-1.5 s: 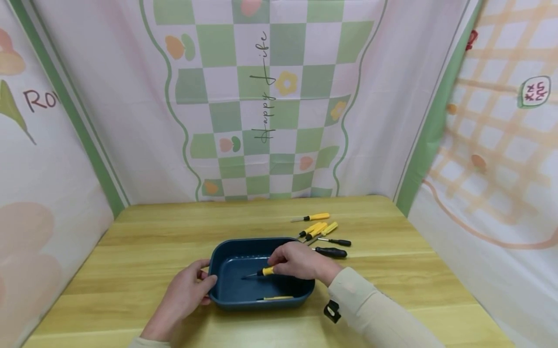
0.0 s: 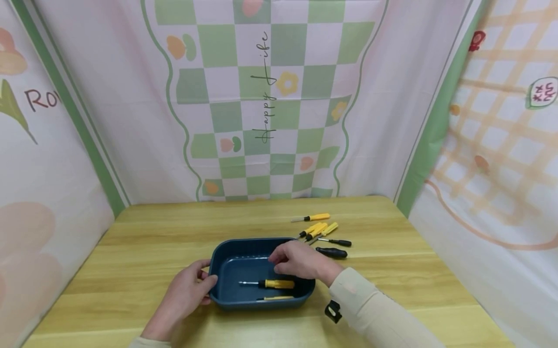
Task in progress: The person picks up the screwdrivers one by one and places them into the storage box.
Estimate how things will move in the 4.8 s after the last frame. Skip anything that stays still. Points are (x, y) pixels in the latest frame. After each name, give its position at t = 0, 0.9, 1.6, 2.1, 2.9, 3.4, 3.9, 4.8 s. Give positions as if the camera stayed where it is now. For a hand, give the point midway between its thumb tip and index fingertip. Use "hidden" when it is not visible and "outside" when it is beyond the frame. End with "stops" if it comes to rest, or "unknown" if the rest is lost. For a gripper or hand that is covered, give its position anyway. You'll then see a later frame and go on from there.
right hand: (284, 265) (284, 262) (285, 257) (288, 249) (308, 230) (320, 226) (326, 230) (329, 242)

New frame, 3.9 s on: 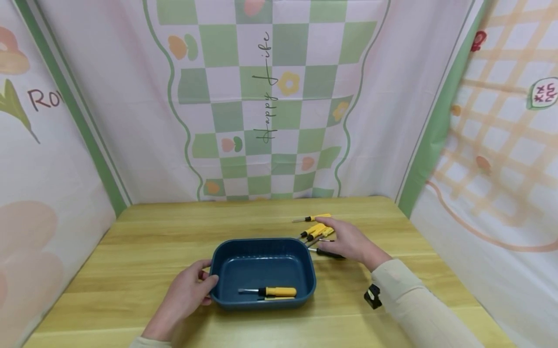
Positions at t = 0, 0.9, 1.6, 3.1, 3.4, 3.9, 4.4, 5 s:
right hand: (328, 230) (331, 242) (331, 246) (335, 256) (335, 258) (335, 259) (334, 256) (333, 250)

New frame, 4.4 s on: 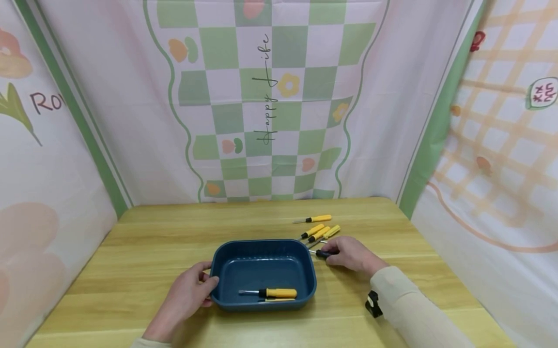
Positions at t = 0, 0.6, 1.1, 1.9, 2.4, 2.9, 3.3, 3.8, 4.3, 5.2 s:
large black screwdriver: (321, 253) (319, 247) (316, 243) (305, 241) (298, 243) (292, 247) (286, 250) (281, 254) (277, 259) (272, 265)
right hand: (335, 257) (334, 251) (332, 247) (321, 244) (315, 245) (308, 248) (303, 251) (298, 256) (294, 260) (289, 266)

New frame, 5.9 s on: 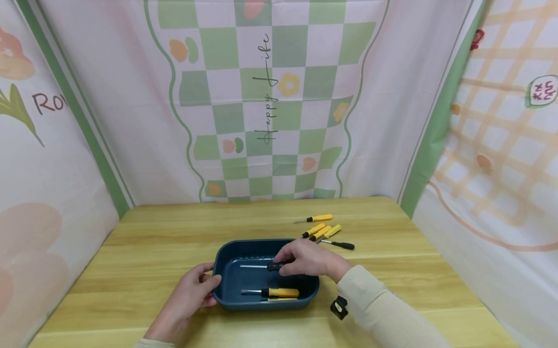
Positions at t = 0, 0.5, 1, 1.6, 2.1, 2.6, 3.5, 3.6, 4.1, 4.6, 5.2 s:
large black screwdriver: (271, 267) (269, 270) (271, 275) (271, 286) stops
right hand: (288, 268) (286, 271) (286, 271) (286, 269) (286, 269) (286, 268) (287, 257) (287, 256) (290, 252) (296, 248) (307, 241)

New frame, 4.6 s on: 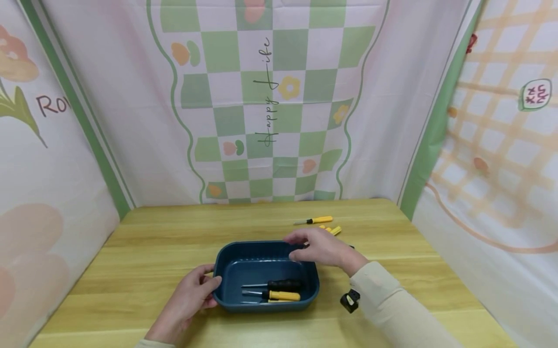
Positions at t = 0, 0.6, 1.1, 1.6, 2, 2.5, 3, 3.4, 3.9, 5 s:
right hand: (298, 247) (308, 240) (317, 236) (331, 232) (337, 233) (340, 235) (344, 239) (347, 242) (349, 247) (352, 252)

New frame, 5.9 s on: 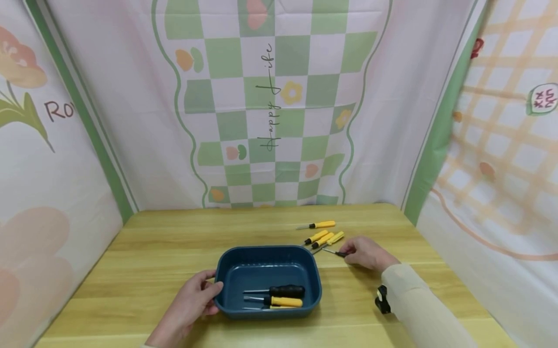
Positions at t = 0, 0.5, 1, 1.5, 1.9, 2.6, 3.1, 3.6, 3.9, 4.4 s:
small black screwdriver: (340, 254) (340, 255) (335, 256) (332, 252) (327, 249) (312, 248) (300, 251) (290, 258) (285, 261) (279, 266)
right hand: (355, 258) (356, 259) (351, 260) (348, 255) (343, 252) (330, 250) (319, 253) (308, 258) (303, 261) (296, 267)

